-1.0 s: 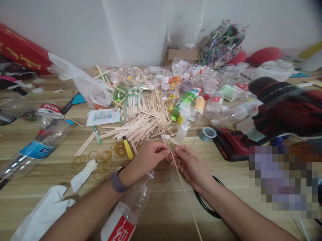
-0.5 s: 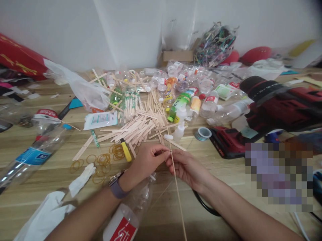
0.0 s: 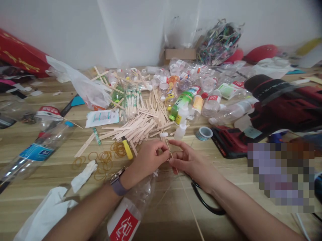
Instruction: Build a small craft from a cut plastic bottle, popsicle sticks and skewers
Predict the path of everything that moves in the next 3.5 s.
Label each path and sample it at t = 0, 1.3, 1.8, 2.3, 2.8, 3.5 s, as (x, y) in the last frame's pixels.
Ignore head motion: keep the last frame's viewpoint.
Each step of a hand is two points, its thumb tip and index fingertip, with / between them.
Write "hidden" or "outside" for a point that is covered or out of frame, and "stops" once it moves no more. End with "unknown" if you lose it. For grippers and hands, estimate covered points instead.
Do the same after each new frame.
long bamboo skewer: (185, 191) (188, 199) (178, 198) (173, 191) stops
left hand: (167, 153)/(167, 157) (170, 156)/(162, 161) (168, 152)/(160, 157) (163, 156)/(165, 161) (163, 156)/(164, 160) (164, 147)/(160, 155)
right hand: (167, 159)/(167, 142) (172, 163)/(166, 165) (173, 158)/(172, 162) (171, 154)/(171, 158) (171, 151)/(171, 153) (172, 152)/(173, 155)

